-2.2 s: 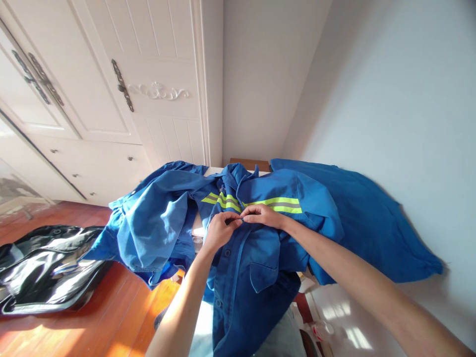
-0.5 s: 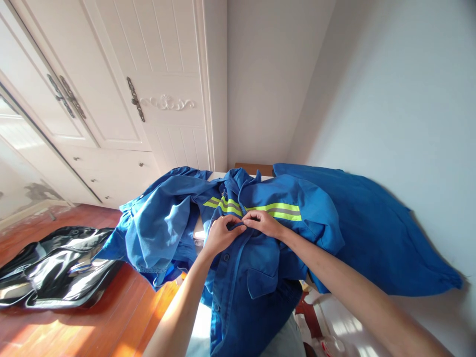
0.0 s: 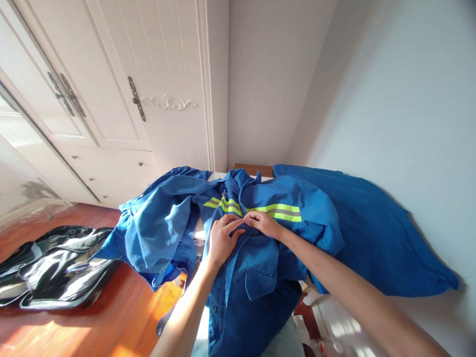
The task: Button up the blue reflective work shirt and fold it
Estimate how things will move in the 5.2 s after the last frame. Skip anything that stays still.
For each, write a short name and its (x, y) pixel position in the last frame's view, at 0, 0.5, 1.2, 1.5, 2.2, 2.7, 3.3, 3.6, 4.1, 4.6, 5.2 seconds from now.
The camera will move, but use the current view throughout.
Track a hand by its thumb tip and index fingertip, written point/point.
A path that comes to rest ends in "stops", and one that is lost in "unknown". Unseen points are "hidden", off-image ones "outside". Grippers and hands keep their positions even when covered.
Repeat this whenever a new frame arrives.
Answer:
blue work shirt with reflective stripes: (245, 246) (245, 246) (246, 244) (246, 245) (249, 237) (248, 237) (246, 232) (246, 233) (243, 233) stops
left hand: (242, 228)/(246, 221) (241, 229)/(245, 224) (243, 232)/(244, 229) (248, 235)/(244, 232) (243, 209)/(238, 204) (241, 206)/(239, 208) (240, 195)/(243, 196) (242, 196)/(242, 199) (239, 193)/(236, 205) (249, 207)/(245, 203) (244, 204)/(246, 207)
right hand: (243, 220)/(244, 225) (245, 219)/(243, 219) (248, 215)/(245, 209) (243, 215)/(243, 211) (267, 215)/(261, 201) (259, 208)/(252, 209) (245, 196)/(242, 195) (244, 200)/(243, 198) (241, 201)/(237, 199) (243, 200)/(241, 202) (249, 205)/(243, 202)

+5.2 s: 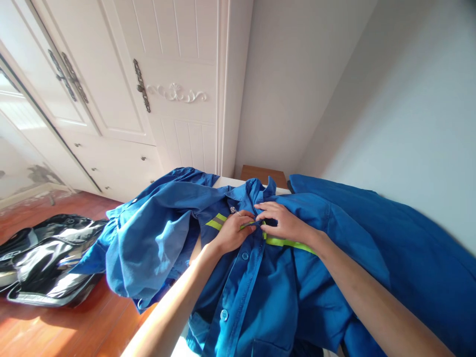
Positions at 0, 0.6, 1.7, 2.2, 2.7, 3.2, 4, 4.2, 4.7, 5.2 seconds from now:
left hand: (255, 227)/(258, 230) (258, 231)/(261, 232) (255, 230)/(254, 224) (255, 231)/(257, 218) (255, 229)/(256, 219) (255, 230)/(256, 223) (256, 231)/(259, 227) (258, 232)/(260, 228) (257, 228)/(259, 228) (250, 222)/(254, 220)
right hand: (262, 226)/(255, 222) (264, 230)/(257, 228) (262, 226)/(255, 227) (264, 228)/(257, 230) (265, 225)/(258, 227) (262, 230)/(256, 229) stops

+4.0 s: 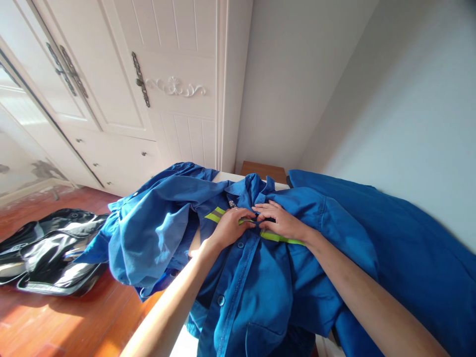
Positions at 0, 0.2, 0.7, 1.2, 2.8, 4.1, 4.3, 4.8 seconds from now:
blue work shirt with reflective stripes: (248, 253) (248, 253) (247, 255) (248, 256) (248, 255) (255, 232) (249, 231) (252, 236)
left hand: (254, 224)/(256, 220) (256, 225)/(258, 222) (255, 221)/(256, 221) (248, 215)/(252, 213) (191, 191)/(185, 189) unknown
right hand: (258, 226)/(256, 227) (260, 225)/(256, 227) (263, 222)/(255, 225) (256, 225)/(254, 224) (375, 257)/(362, 244) (398, 192)/(402, 191) (362, 182)/(345, 178) (246, 170)/(254, 166)

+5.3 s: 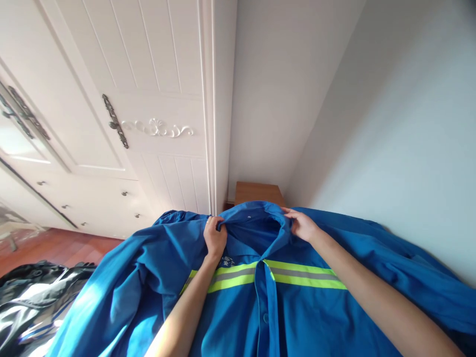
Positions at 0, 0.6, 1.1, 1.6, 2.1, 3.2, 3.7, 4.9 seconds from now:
blue work shirt with reflective stripes: (266, 311) (267, 317) (267, 317) (265, 323) (264, 321) (269, 332) (274, 341) outside
left hand: (220, 223)/(226, 221) (227, 224)/(230, 220) (220, 220)/(225, 212) (239, 227)/(238, 211) (226, 224)/(233, 221) (244, 232)/(254, 214) (262, 230)/(265, 223) (227, 263)/(226, 253)
right hand: (283, 216)/(276, 209) (277, 231)/(274, 222) (298, 212)/(294, 213) (282, 234)/(274, 234) (303, 265)/(288, 233) (313, 235)/(301, 231) (330, 250)/(310, 233) (347, 276)/(325, 252)

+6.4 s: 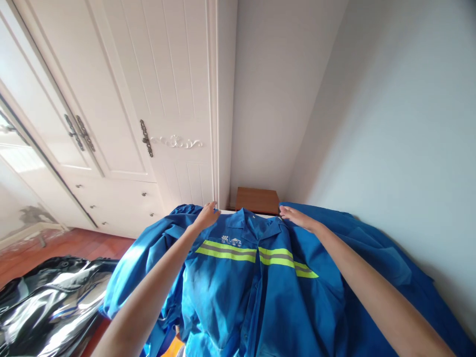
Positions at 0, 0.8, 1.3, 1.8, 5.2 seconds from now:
blue work shirt with reflective stripes: (257, 286) (253, 275) (250, 278) (249, 282) (240, 294)
left hand: (219, 210)/(218, 202) (188, 205)/(187, 207) (170, 215)/(161, 210) (137, 244)/(131, 244) (242, 247)/(239, 234)

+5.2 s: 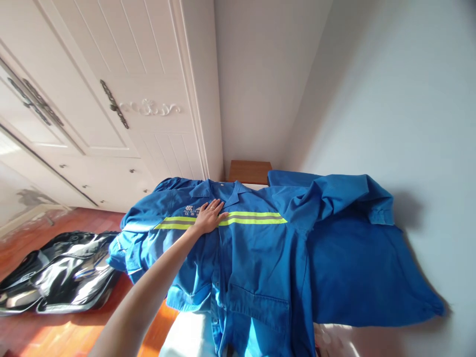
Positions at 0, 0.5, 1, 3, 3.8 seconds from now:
blue work shirt with reflective stripes: (225, 253) (222, 258) (222, 255) (220, 264) (219, 258)
left hand: (227, 214)/(225, 203) (212, 207)/(216, 205) (178, 308)/(186, 313) (192, 328)/(190, 332) (205, 287)/(207, 282)

